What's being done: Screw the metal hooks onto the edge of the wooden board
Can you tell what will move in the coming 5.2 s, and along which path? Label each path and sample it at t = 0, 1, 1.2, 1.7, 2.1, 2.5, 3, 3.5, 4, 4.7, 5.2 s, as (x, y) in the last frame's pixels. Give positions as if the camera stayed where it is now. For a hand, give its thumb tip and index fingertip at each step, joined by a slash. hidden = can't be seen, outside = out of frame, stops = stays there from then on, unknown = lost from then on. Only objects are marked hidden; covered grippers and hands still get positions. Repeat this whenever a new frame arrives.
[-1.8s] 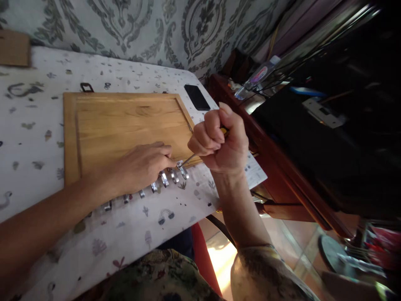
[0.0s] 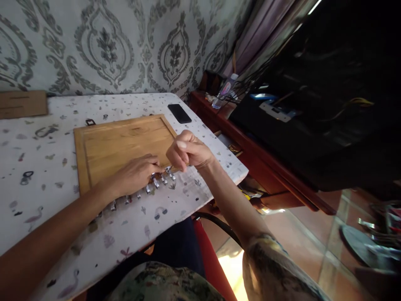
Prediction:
right hand: (176, 138)/(188, 161) (175, 126)/(166, 142) (176, 140)/(168, 152) (180, 115)/(187, 149) (185, 118)/(184, 151) (170, 129)/(174, 149) (173, 119)/(182, 152) (167, 128)/(165, 142) (176, 111)/(182, 147) (187, 118)/(189, 148) (189, 115)/(188, 148)

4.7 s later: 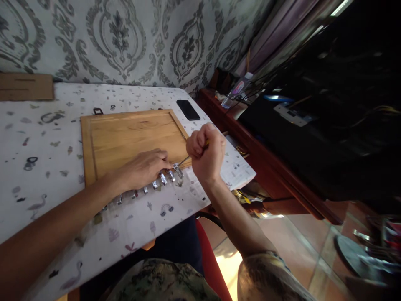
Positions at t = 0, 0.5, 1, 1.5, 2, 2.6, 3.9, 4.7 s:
yellow-handled screwdriver: (193, 153) (190, 152) (188, 153) (188, 151) (188, 151) (190, 153) (189, 151) (201, 147)
right hand: (210, 112)/(205, 145) (211, 109)/(203, 145) (210, 113)/(197, 148) (204, 123)/(185, 134) (203, 105)/(194, 146) (218, 114)/(197, 148) (199, 114)/(186, 135) (191, 145)/(193, 146)

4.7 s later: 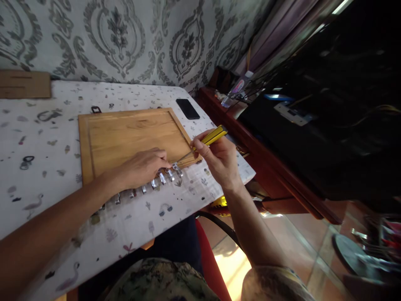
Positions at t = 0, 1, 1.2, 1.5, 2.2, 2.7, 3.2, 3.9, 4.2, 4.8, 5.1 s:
yellow-handled screwdriver: (200, 145) (194, 153) (192, 153) (187, 152) (189, 154) (187, 155) (184, 155) (186, 153) (186, 154) (184, 156) (185, 158)
right hand: (190, 143)/(192, 145) (195, 145)/(186, 149) (213, 135)/(187, 136) (194, 123)/(186, 147) (202, 123)/(191, 134) (202, 126)/(187, 123) (194, 120)/(177, 133) (188, 120)/(178, 144) (189, 134)/(187, 151) (191, 113)/(194, 150) (187, 119)/(192, 153)

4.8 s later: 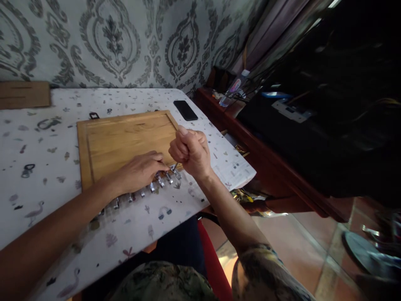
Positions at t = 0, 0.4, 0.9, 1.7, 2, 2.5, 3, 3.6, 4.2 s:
yellow-handled screwdriver: (179, 160) (180, 162) (205, 172) (211, 167) (200, 154) (189, 153) (180, 152) (182, 152) (183, 147)
left hand: (163, 171)/(169, 176) (162, 170)/(169, 175) (156, 169)/(169, 174) (154, 169)/(168, 176) (156, 171)/(166, 179) stops
right hand: (183, 118)/(189, 153) (179, 124)/(188, 156) (207, 139)/(204, 165) (218, 145)/(212, 144) (210, 126)/(206, 125) (194, 130)/(189, 127) (176, 126)/(167, 129) (188, 121)/(180, 127) (190, 122)/(178, 139)

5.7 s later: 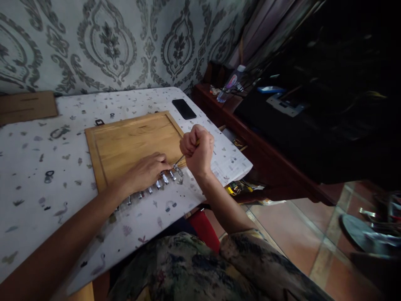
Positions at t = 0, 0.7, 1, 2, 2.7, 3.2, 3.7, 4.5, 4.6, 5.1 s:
yellow-handled screwdriver: (186, 153) (188, 153) (186, 155) (178, 156) (185, 152) (183, 154) (182, 153) (183, 155) (183, 155) (190, 155)
right hand: (196, 119)/(196, 143) (194, 121)/(196, 143) (189, 123)/(192, 144) (174, 120)/(185, 145) (195, 112)/(193, 144) (193, 114)/(190, 147) (193, 120)/(185, 148) (197, 115)/(189, 149) (199, 117)/(188, 150) (207, 114)/(198, 150)

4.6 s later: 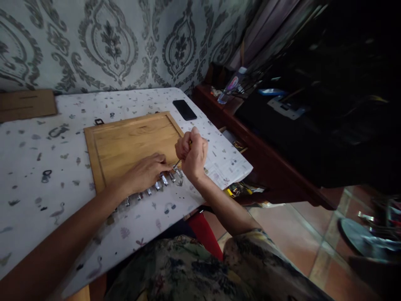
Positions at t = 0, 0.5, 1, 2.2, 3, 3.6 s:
yellow-handled screwdriver: (183, 156) (190, 157) (187, 156) (184, 160) (195, 168) (224, 175)
left hand: (163, 171)/(170, 177) (162, 171)/(169, 177) (164, 171)/(170, 177) (161, 171)/(172, 173) (163, 169)/(172, 174) (78, 167)/(98, 162)
right hand: (199, 118)/(188, 151) (208, 116)/(198, 152) (201, 118)/(194, 150) (185, 131)/(186, 156) (180, 166)/(182, 172) (217, 149)/(211, 155)

